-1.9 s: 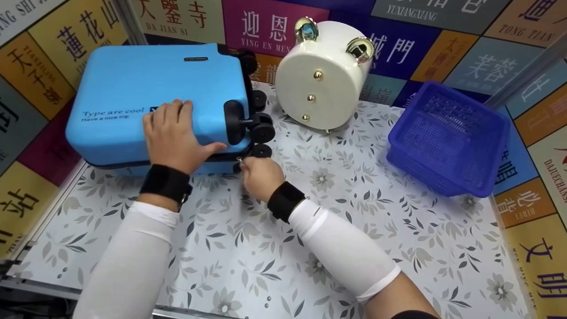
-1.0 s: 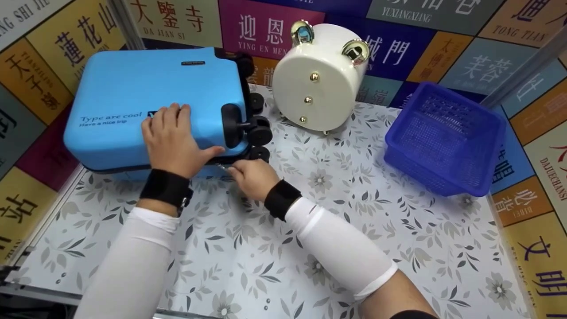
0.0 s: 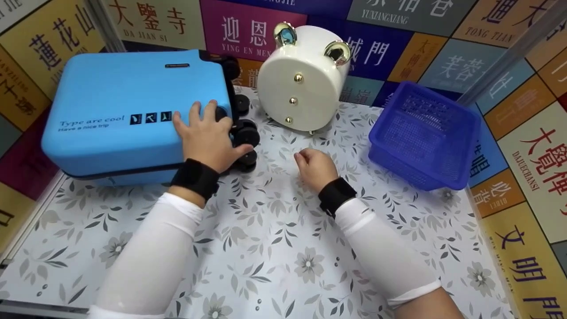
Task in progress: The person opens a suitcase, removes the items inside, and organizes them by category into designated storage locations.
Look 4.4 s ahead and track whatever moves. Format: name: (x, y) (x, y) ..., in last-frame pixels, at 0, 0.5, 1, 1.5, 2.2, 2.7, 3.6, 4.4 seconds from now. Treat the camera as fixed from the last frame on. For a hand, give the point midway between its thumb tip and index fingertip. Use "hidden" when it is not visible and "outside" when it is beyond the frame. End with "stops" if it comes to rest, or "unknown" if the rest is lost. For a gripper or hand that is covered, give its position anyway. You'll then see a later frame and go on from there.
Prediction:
blue hard-shell suitcase: (144, 115) (142, 115) (136, 115) (138, 117) (144, 117) (156, 115) (154, 111) (178, 111)
left hand: (246, 128) (246, 130) (235, 138) (209, 160) (212, 169) (169, 175) (253, 110) (257, 143)
right hand: (301, 152) (315, 147) (321, 149) (325, 149) (326, 149) (333, 150) (339, 150) (339, 148)

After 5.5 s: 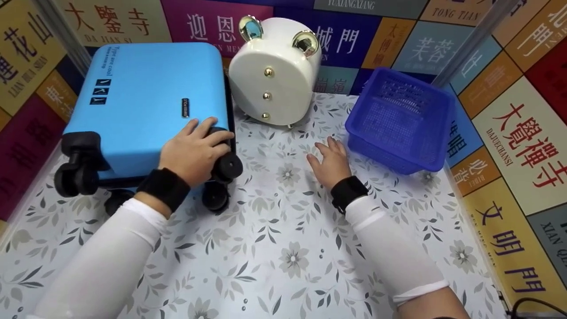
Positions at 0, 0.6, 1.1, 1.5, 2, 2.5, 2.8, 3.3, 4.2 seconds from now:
blue hard-shell suitcase: (151, 117) (165, 116) (176, 116) (176, 116) (171, 114) (164, 110) (162, 114) (150, 117) (135, 121)
left hand: (229, 154) (237, 160) (243, 159) (247, 154) (243, 146) (214, 109) (158, 75) unknown

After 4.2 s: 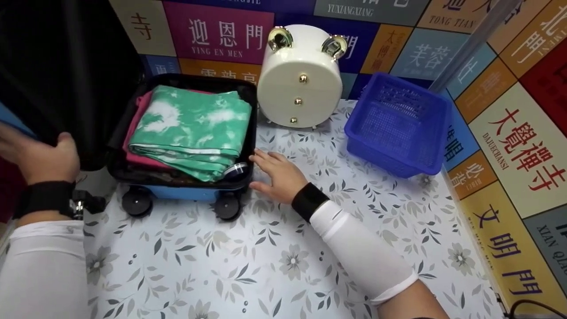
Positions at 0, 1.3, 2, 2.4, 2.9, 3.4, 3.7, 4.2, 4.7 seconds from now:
blue hard-shell suitcase: (137, 124) (140, 123) (140, 125) (147, 125) (151, 127) stops
left hand: (33, 121) (46, 145) (60, 147) (68, 150) (78, 154) (89, 144) (153, 125) (191, 139) (192, 137)
right hand: (256, 166) (262, 166) (265, 166) (270, 166) (276, 164) (277, 162) stops

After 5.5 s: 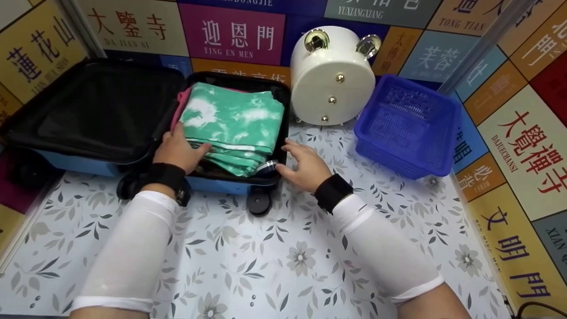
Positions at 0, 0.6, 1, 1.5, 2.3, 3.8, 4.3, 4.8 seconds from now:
green and white tie-dye garment: (232, 126) (232, 126) (232, 126) (232, 126) (230, 123) (231, 120) (231, 109) (230, 94)
left hand: (201, 128) (201, 128) (199, 128) (199, 127) (197, 127) (196, 119) (208, 109) (219, 89)
right hand: (285, 153) (282, 148) (280, 147) (278, 143) (274, 144) (275, 135) (273, 135) (279, 120)

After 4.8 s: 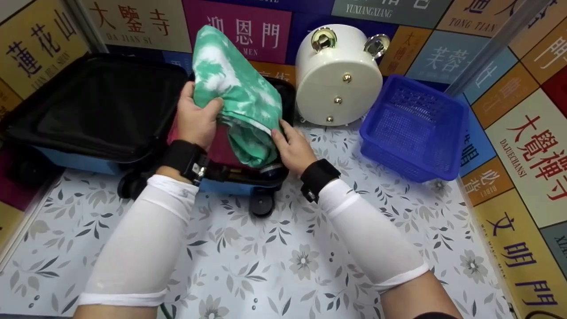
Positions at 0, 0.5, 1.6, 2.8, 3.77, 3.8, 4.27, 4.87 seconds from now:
green and white tie-dye garment: (238, 96) (241, 95) (283, 111) (443, 101) (415, 135) stops
left hand: (223, 88) (219, 83) (238, 129) (239, 136) unknown
right hand: (284, 120) (280, 114) (323, 120) (472, 104) (447, 141) (446, 141) (444, 136) (404, 117)

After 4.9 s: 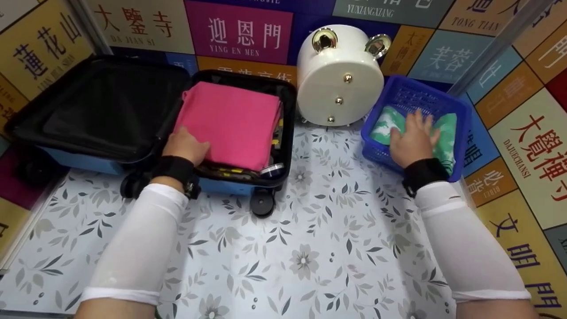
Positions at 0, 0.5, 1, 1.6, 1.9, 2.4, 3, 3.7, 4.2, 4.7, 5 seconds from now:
folded pink garment: (230, 124) (230, 124) (225, 123) (228, 123) (229, 121) (231, 117) (247, 96) (320, 100) (436, 83) (432, 111) (422, 133)
left hand: (203, 133) (207, 144) (213, 145) (211, 143) (213, 139) (216, 125) (230, 121) (236, 123) (226, 131) stops
right hand: (406, 117) (286, 127) (266, 140) (265, 139) (263, 140) (262, 130) (283, 115) (349, 93) (472, 74) (463, 105) (452, 131)

